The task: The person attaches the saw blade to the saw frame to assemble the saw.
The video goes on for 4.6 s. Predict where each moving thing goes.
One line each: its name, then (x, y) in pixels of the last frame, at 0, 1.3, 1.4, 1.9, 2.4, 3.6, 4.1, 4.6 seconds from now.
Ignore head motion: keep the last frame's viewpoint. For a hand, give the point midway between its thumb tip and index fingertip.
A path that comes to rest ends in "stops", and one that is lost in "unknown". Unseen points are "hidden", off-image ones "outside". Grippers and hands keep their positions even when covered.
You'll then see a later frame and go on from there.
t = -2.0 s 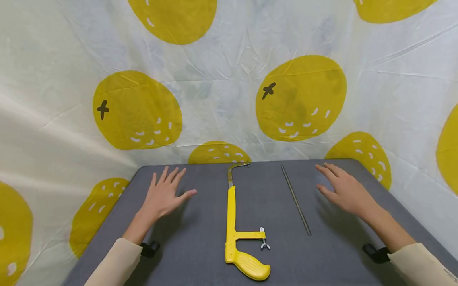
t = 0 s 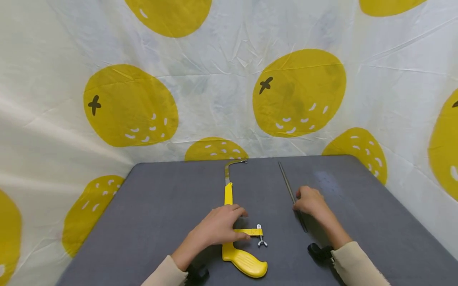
thin metal saw blade: (291, 194) (291, 194) (290, 194) (277, 192) (265, 189) (260, 192) stops
right hand: (301, 203) (299, 205) (297, 203) (285, 199) (274, 201) (269, 203) stops

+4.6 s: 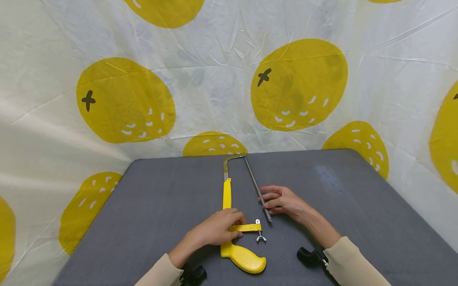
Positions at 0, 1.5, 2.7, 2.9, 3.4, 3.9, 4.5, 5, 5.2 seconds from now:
right hand: (267, 197) (259, 204) (259, 207) (259, 207) (259, 208) (261, 206) (271, 236) (270, 244) (270, 246)

